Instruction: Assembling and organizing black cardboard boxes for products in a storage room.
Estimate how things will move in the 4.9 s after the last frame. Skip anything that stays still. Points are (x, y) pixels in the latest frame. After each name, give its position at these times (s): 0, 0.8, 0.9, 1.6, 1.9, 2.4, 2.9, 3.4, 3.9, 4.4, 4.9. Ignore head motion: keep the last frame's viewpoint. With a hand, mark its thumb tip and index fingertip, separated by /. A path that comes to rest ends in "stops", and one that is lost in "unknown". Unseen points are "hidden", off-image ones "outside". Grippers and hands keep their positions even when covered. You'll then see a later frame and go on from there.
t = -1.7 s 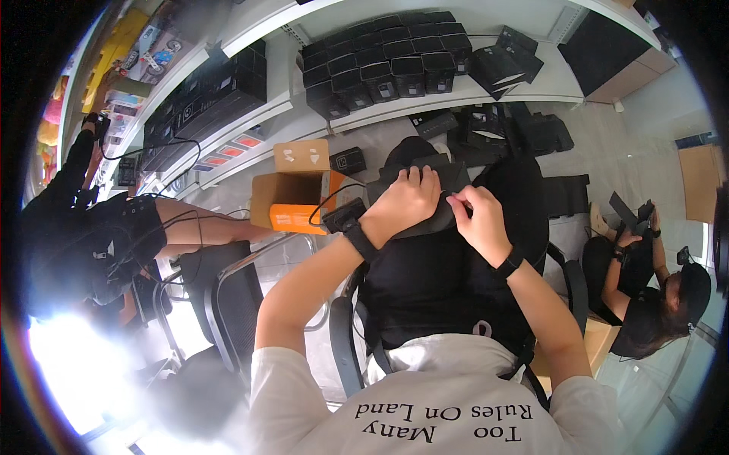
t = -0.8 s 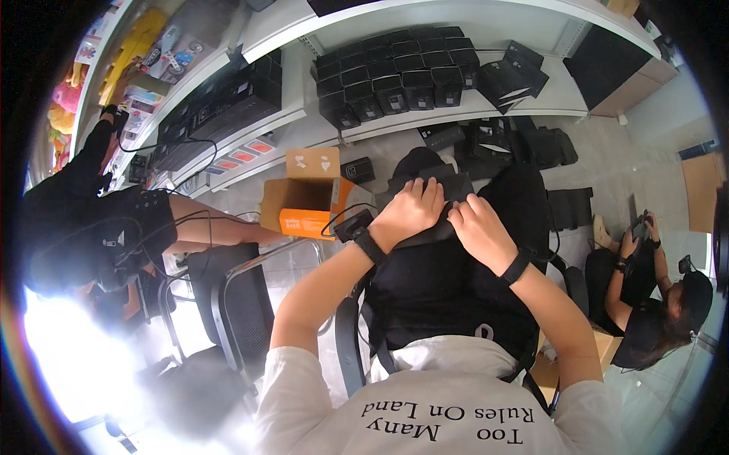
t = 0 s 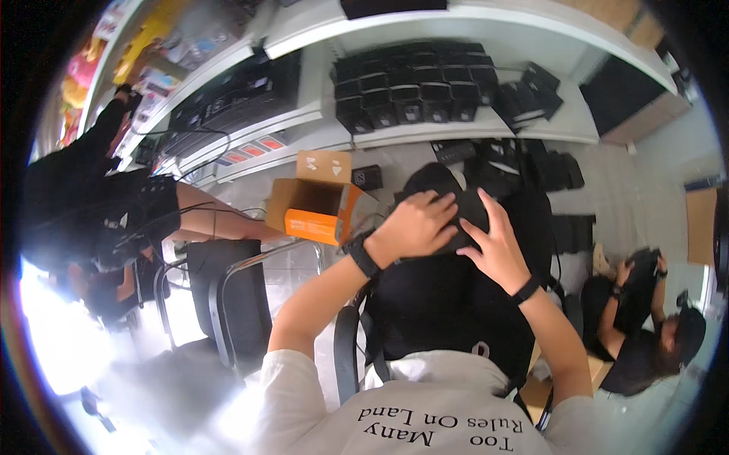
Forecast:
black product box with hinged lid: (453, 222) (444, 155) (461, 169) (447, 208) (432, 221) (410, 212) (432, 223) (532, 216) stops
folded black cardboard insert: (393, 7) (393, 7) (393, 7) (393, 7) (393, 7) outside outside (466, 266) (442, 287) (466, 275) (499, 280)
left hand: (450, 234)/(452, 207) (382, 163)/(420, 158) (392, 168)/(433, 163) (420, 230)/(424, 199) (410, 229)/(405, 219) (411, 229)/(365, 198) (428, 252)/(407, 217) (432, 275)/(421, 242) (441, 244)/(431, 217) (432, 217)/(426, 214) (496, 236)/(483, 228)
right hand: (464, 251)/(463, 221) (569, 200)/(590, 185) (529, 202)/(532, 173) (476, 237)/(485, 200) (474, 213)/(473, 226) (429, 11)/outside (480, 84)/(489, 57) (459, 310)/(479, 289) (445, 303)/(468, 273) (491, 234)/(475, 227) (536, 236)/(504, 231)

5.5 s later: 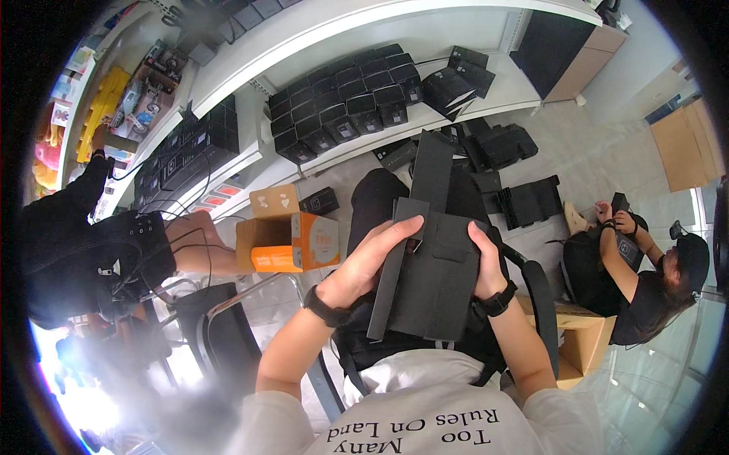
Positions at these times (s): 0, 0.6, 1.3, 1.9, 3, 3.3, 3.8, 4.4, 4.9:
black product box with hinged lid: (431, 191) (431, 191) (431, 191) (404, 257) (407, 271) (403, 270) (376, 235) (408, 169) (405, 175)
folded black cardboard insert: (428, 273) (414, 267) (436, 240) (431, 270) (413, 272) (408, 272) (383, 244) (392, 203) (375, 209)
left hand: (412, 214)/(430, 226) (401, 210)/(407, 221) (417, 288)/(422, 227) (413, 325)/(427, 275) (399, 298)/(393, 270) (393, 301)/(377, 257) (367, 271)/(336, 243) (372, 227)/(353, 205) (369, 219)/(366, 205)
right hand: (472, 218)/(443, 225) (431, 211)/(419, 208) (450, 198)/(449, 196) (440, 226)/(447, 208) (429, 260)/(453, 232) (425, 261)/(442, 235) (420, 246)/(424, 224) (425, 223)/(432, 187) (557, 100)/(548, 99)

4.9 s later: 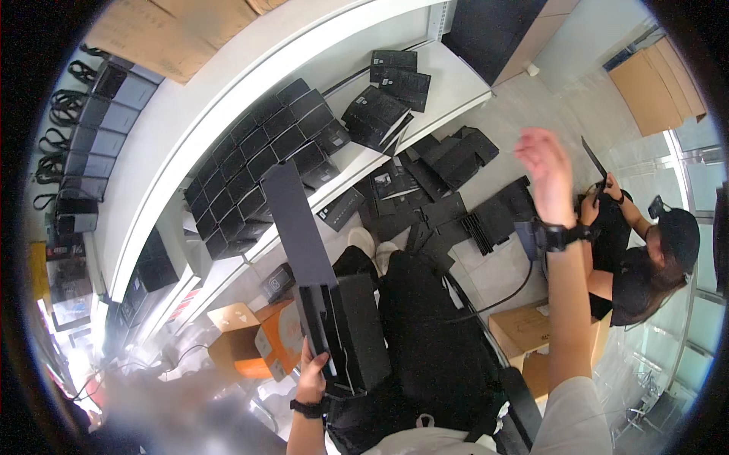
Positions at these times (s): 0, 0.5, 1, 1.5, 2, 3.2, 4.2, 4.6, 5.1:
black product box with hinged lid: (345, 330) (320, 315) (294, 306) (296, 305) (375, 357) (377, 406) (359, 398) (343, 408) (342, 399)
folded black cardboard insert: (329, 330) hidden hidden hidden (374, 359) hidden hidden hidden hidden
flat black cardboard panel: (444, 212) (444, 212) (448, 213) (446, 207) (481, 211) (367, 430) (344, 418) hidden hidden
left hand: (326, 357)/(318, 329) (332, 366)/(328, 341) (331, 352)/(327, 342) (326, 344)/(326, 336) (341, 375)/(323, 340) (341, 422)/(340, 411) (344, 424)/(326, 404) (336, 454)/(338, 424) (348, 430)/(334, 411)
right hand: (534, 145)/(519, 141) (435, 236)/(439, 235) (432, 217)/(439, 229) (447, 209)/(444, 213) (511, 227)/(507, 183) (409, 386)/(413, 373) (393, 392)/(401, 354) (345, 383)/(348, 342) (334, 384)/(335, 340)

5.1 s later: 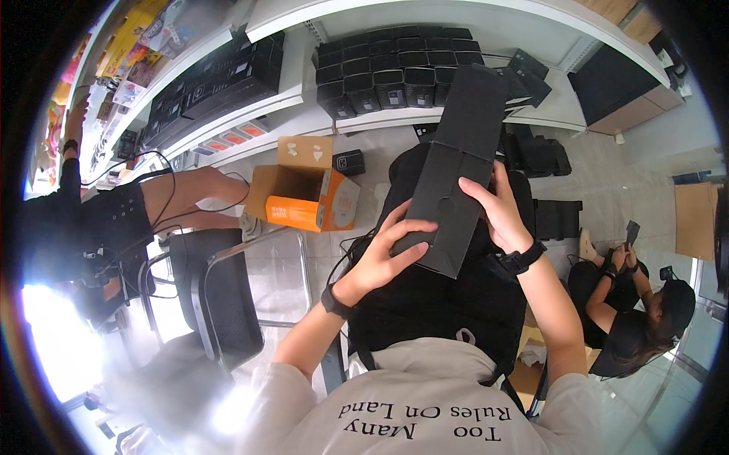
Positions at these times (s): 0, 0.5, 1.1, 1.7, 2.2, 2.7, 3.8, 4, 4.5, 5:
black product box with hinged lid: (447, 210) (430, 210) (416, 205) (415, 201) (418, 189) (461, 79) (487, 77) (476, 81) (475, 68) (475, 68)
left hand: (425, 256)/(432, 219) (412, 244)/(415, 206) (394, 228)/(404, 203) (404, 223)/(385, 190) (411, 224)/(384, 192) (433, 128)/(396, 75) (434, 186)/(421, 205) (420, 185)/(412, 206) (425, 187)/(423, 210) (467, 218)/(468, 216)
right hand: (463, 181)/(472, 155) (440, 194)/(463, 152) (417, 265)/(422, 204) (426, 259)/(414, 226) (434, 223)/(445, 190) (494, 185)/(505, 114) (498, 105)/(498, 80) (489, 100)/(485, 80) (496, 103)/(503, 95) (463, 211)/(469, 203)

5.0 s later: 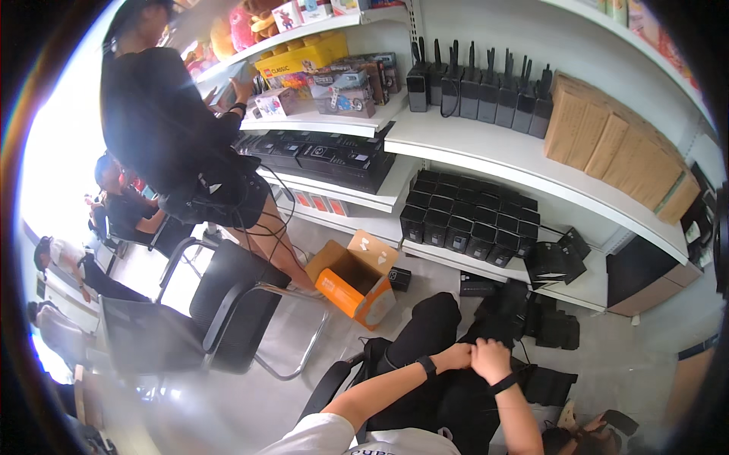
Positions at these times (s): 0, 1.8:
left hand: (472, 357)/(474, 356) (456, 291)/(461, 291)
right hand: (472, 349)/(479, 345) (502, 323)/(507, 320)

